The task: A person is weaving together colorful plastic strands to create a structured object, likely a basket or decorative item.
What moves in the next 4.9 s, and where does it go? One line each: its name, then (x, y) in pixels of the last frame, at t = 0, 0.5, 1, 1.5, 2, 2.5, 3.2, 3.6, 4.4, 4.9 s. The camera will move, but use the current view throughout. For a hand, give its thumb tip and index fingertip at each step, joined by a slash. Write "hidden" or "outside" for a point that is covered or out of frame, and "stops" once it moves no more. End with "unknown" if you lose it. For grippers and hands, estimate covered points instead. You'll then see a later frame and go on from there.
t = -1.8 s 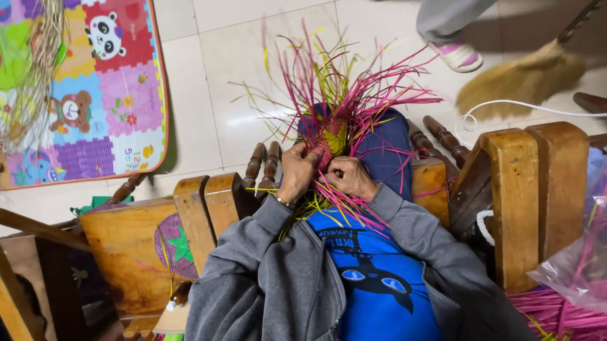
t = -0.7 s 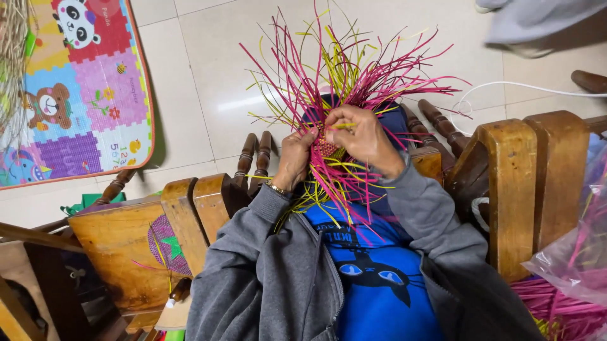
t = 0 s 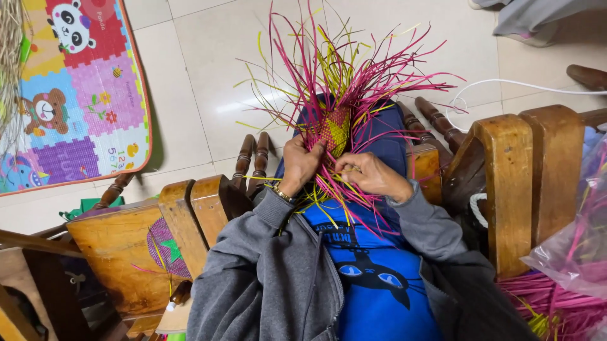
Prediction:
pink and yellow woven piece: (328, 131) (329, 131) (333, 134) (338, 127) (343, 132) (349, 135) (360, 128) (372, 139) (361, 138) (361, 134)
left hand: (323, 142)/(321, 146) (327, 147)/(310, 138) (286, 145)/(281, 145) (345, 156)/(347, 145) (346, 160)/(347, 147) (387, 179)/(391, 168) (507, 310)/(513, 309) outside outside outside
right hand: (342, 177)/(337, 175) (321, 200)/(323, 173) (327, 190)/(331, 159) (359, 193)/(345, 175) (380, 195)/(370, 187) (373, 186)/(375, 187) (402, 193)/(397, 193) (408, 192)/(405, 193) (386, 183)/(386, 183) (383, 178)/(383, 180)

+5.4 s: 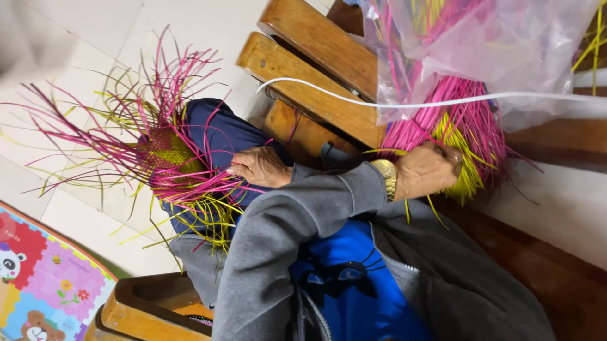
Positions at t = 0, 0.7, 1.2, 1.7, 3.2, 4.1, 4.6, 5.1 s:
pink and yellow woven piece: (167, 154) (168, 154) (165, 151) (166, 152) (167, 152) (154, 155) (131, 175) (131, 175)
yellow plastic strand: hidden hidden hidden hidden hidden (299, 162) (268, 204) (264, 197)
left hand: (443, 167)/(449, 168) (453, 169)/(461, 168) (465, 180)/(471, 175) (459, 167)/(465, 166) (434, 161)/(439, 160) (241, 183)/(247, 183) (178, 265)/(175, 265) (175, 253)/(172, 250)
right hand: (326, 274)/(322, 272) (280, 241)/(280, 240) (225, 166)/(232, 165) (226, 166)/(234, 165) (228, 165)/(235, 163) (243, 174)/(229, 163) (187, 249)/(177, 239) (188, 242)/(193, 241)

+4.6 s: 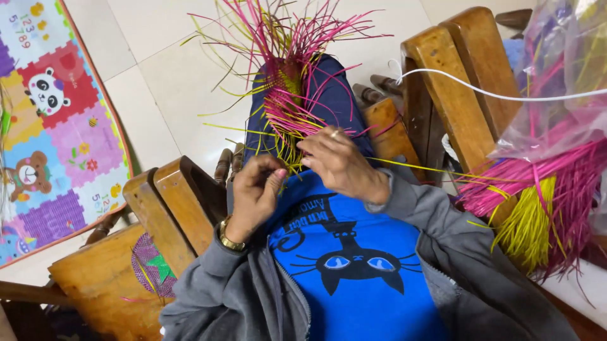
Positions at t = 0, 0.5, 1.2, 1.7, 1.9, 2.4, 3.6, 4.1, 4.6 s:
yellow plastic strand: (398, 165) (385, 161) (277, 148) (200, 132) (241, 124) (315, 90) (319, 132) (323, 138) (320, 130)
left hand: (282, 170)/(279, 168) (283, 160)/(283, 156) (215, 184)/(226, 182) (40, 184)/(47, 196) (213, 123)/(211, 124) (330, 105)/(332, 104) (324, 154)/(327, 152) (311, 141)/(317, 139) (304, 126)/(311, 126)
right hand: (302, 161)/(298, 148) (290, 160)/(290, 162) (334, 119)/(328, 125) (377, 98)/(371, 101) (368, 86)/(366, 90) (343, 112)/(342, 114) (326, 142)/(322, 140) (333, 145)/(325, 145) (331, 135)/(320, 138)

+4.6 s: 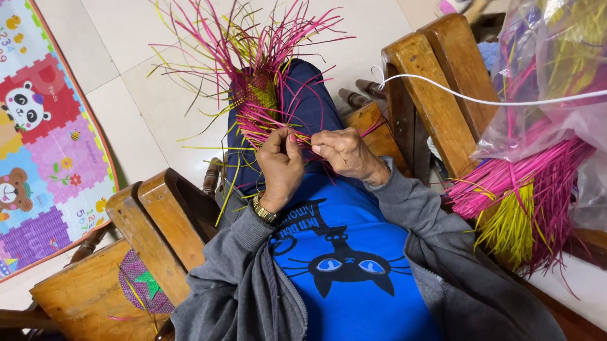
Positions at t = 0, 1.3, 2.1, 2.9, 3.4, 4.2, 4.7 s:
yellow plastic strand: (303, 138) (309, 149) (320, 135) (324, 99) (341, 119) (361, 87) (378, 60)
pink plastic strand: (374, 127) (374, 127) (341, 88) (337, 75) (350, 60) (362, 69) (365, 41)
left hand: (287, 135)/(295, 134) (274, 112)/(282, 113) (268, 100)/(275, 103) (295, 107)/(302, 110) (345, 120)/(348, 114) (355, 118)/(356, 125) (391, 69)/(395, 76)
right hand: (315, 143)/(304, 146) (350, 154)/(340, 153) (358, 110)/(358, 110) (360, 132)/(350, 126) (363, 134)/(355, 134) (367, 127)/(365, 128) (373, 122)/(370, 122)

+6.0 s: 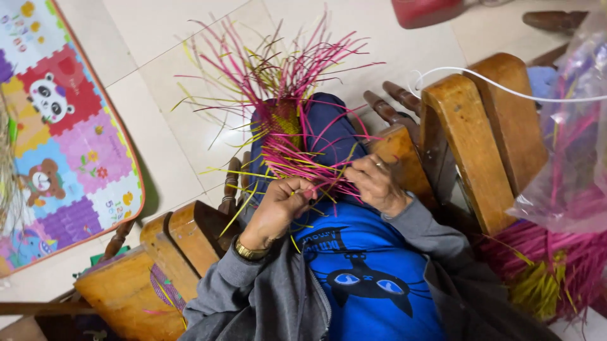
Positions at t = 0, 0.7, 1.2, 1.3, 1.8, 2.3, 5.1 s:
yellow plastic strand: (332, 168) (341, 168) (331, 170) (331, 172) (344, 166) (380, 208) (346, 201)
pink plastic strand: (346, 163) (341, 162) (368, 166) (375, 165) (426, 169) (407, 226) (395, 284)
left hand: (311, 192)/(316, 196) (292, 195)/(298, 199) (310, 199)/(316, 205) (312, 198)/(318, 207) (319, 188)/(316, 175) (411, 210)/(412, 222) (371, 199)/(371, 197)
right hand: (350, 174)/(346, 175) (375, 142)/(371, 141) (439, 129)/(434, 125) (454, 128)/(449, 124) (461, 142)/(456, 133) (419, 182)/(415, 175) outside

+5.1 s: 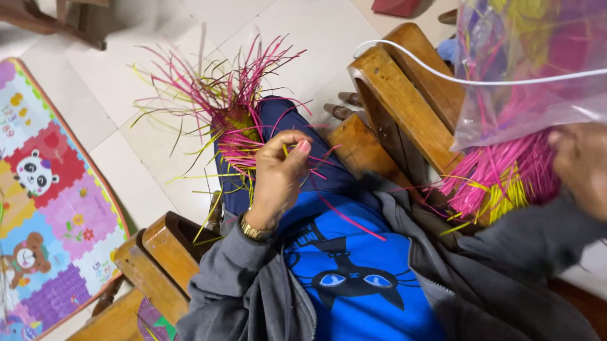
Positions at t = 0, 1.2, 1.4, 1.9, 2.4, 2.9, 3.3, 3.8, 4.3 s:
yellow plastic strand: (286, 152) (263, 164) (249, 156) (244, 134) (235, 128) (233, 132) (238, 128) (232, 153) (176, 148)
left hand: (307, 144)/(308, 145) (241, 160)/(247, 170) (240, 153)/(245, 163) (217, 133)/(233, 132) (225, 123)/(230, 111) (211, 123)/(221, 111) (234, 132)/(234, 119) (219, 133)/(229, 144) (71, 167)/(68, 155)
right hand: (561, 130)/(556, 126) (295, 120)/(295, 111) (255, 152)/(248, 150) (255, 112)/(251, 113) (236, 126)/(235, 121) (244, 137)/(246, 145) (251, 128)/(247, 138) (248, 162)/(255, 171) (266, 130)/(264, 127)

